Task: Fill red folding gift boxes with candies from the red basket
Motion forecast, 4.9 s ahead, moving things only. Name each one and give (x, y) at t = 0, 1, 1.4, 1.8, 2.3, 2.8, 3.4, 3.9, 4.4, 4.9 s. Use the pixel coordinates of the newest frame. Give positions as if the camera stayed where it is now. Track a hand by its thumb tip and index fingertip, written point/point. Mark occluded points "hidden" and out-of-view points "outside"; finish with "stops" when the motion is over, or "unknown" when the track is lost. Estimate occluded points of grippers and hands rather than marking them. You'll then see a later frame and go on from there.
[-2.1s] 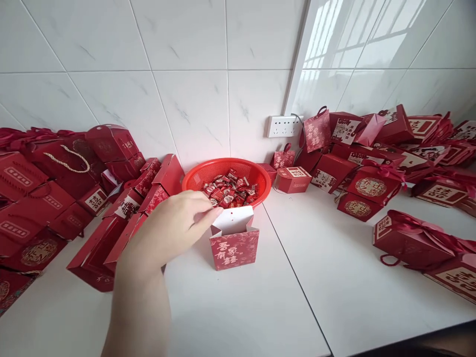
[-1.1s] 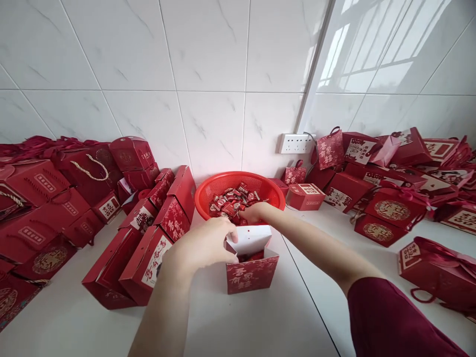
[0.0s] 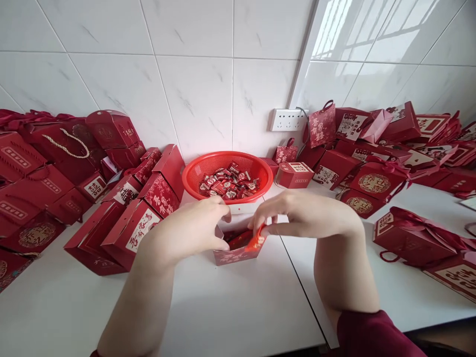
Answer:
red floral gift box: (238, 243) (244, 248) (239, 254) (233, 233) (226, 231) (231, 223) (230, 225) (231, 230) (233, 231) (235, 229)
orange-red wrapped candy: (257, 239) (249, 212) (249, 228) (242, 217) hidden hidden hidden hidden hidden hidden
left hand: (227, 243)/(225, 231) (229, 230)/(228, 214) (223, 233)/(233, 224) (220, 208)/(230, 202) (228, 220)/(212, 218) (214, 206)/(213, 207) (217, 209)/(219, 204) (231, 222)/(219, 223) (234, 215)/(219, 221) (229, 220)/(225, 222)
right hand: (261, 230)/(255, 237) (260, 201)/(253, 209) (253, 213)/(244, 221) (249, 206)/(241, 214) (241, 223)/(226, 193) (247, 203)/(248, 203) (242, 204)/(244, 202) (238, 209)/(248, 216) (246, 217)/(258, 215) (243, 217)/(254, 218)

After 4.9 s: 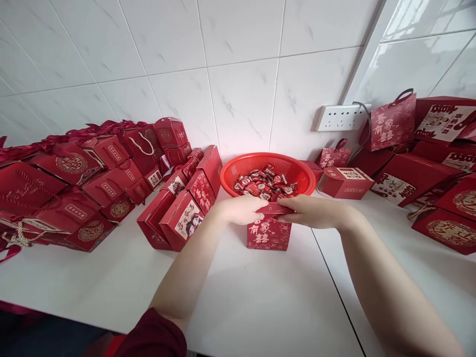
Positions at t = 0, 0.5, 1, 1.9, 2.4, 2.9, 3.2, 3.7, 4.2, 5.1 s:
red floral gift box: (269, 228) (270, 230) (259, 279) (136, 264) (132, 255) stops
red double-happiness gift box: (345, 182) (345, 182) (345, 182) (345, 182) (345, 182) (347, 177) (350, 177) (347, 196) (331, 279) (267, 235)
left hand: (264, 218)/(260, 219) (272, 212)/(257, 219) (243, 260)/(224, 284) (117, 262)/(112, 263) (196, 279)/(202, 250) (289, 251)/(296, 244) (288, 252)/(295, 243) (288, 256)/(297, 246) (287, 236)/(289, 234) (243, 215)/(239, 222)
right hand: (279, 217)/(292, 220) (279, 212)/(298, 216) (269, 247)/(273, 261) (326, 216)/(310, 205) (353, 178)/(344, 182) (345, 176)/(338, 176) (323, 184)/(317, 178) (366, 178)/(360, 180) (324, 221)/(318, 224) (281, 236)/(272, 240)

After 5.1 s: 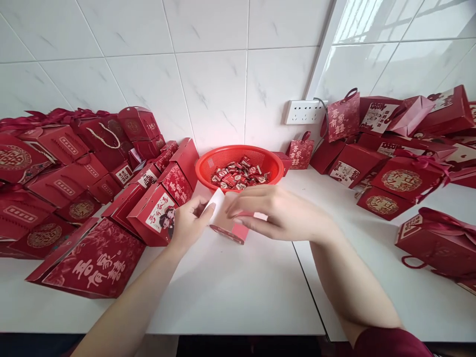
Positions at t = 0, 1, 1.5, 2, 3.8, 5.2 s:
red double-happiness gift box: (229, 218) (235, 226) (234, 230) (240, 244) (242, 227) (245, 227)
left hand: (214, 205)/(210, 213) (221, 216)/(210, 217) (219, 224)/(211, 232) (223, 237)/(219, 240) (238, 250)/(234, 208) (241, 247)/(234, 206)
right hand: (239, 217)/(233, 222) (251, 219)/(248, 216) (245, 215)/(240, 213) (250, 220)/(243, 210) (252, 191)/(248, 178) (258, 201)/(243, 195)

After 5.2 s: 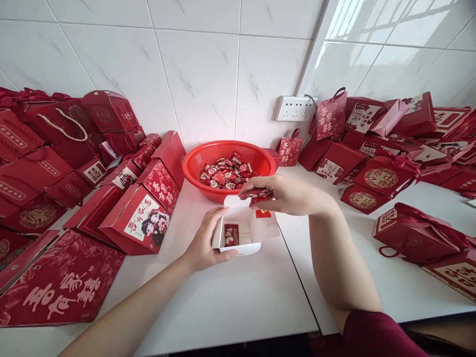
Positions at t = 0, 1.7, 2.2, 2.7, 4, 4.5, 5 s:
bright red wrapped candy: hidden hidden (239, 162) (251, 191) (236, 231) stops
left hand: (236, 252)/(228, 209) (235, 270)/(231, 217) (235, 260)/(228, 212) (237, 266)/(233, 217) (232, 258)/(229, 210) (233, 259)/(229, 211) (234, 262)/(230, 212)

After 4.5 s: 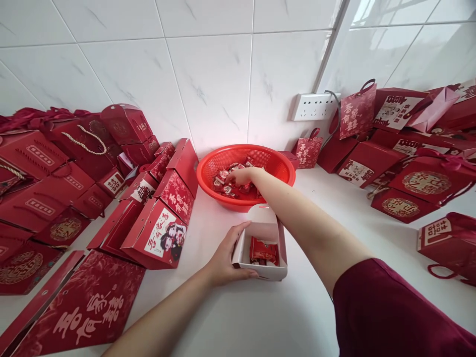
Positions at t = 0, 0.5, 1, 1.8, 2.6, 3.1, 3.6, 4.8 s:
dark red candy with gold print: hidden hidden (233, 172) (293, 228) (274, 243) stops
left hand: (258, 280)/(249, 223) (260, 282)/(250, 224) (260, 285)/(250, 226) (265, 281)/(250, 231) (248, 251)/(229, 217) (241, 283)/(229, 244) (257, 268)/(233, 220) (261, 271)/(251, 226)

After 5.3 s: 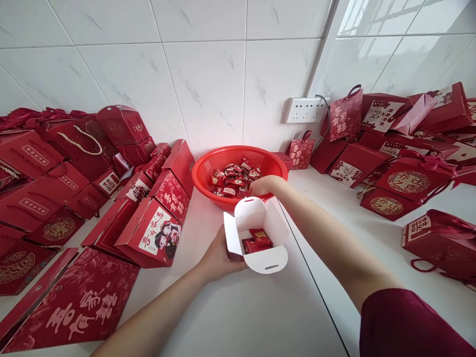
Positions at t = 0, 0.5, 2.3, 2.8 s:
red double-happiness gift box: (257, 238) hidden (266, 254) (269, 254)
right hand: (251, 197)/(253, 198) (257, 197)/(253, 196) (254, 176)/(247, 173) (251, 185)/(253, 184)

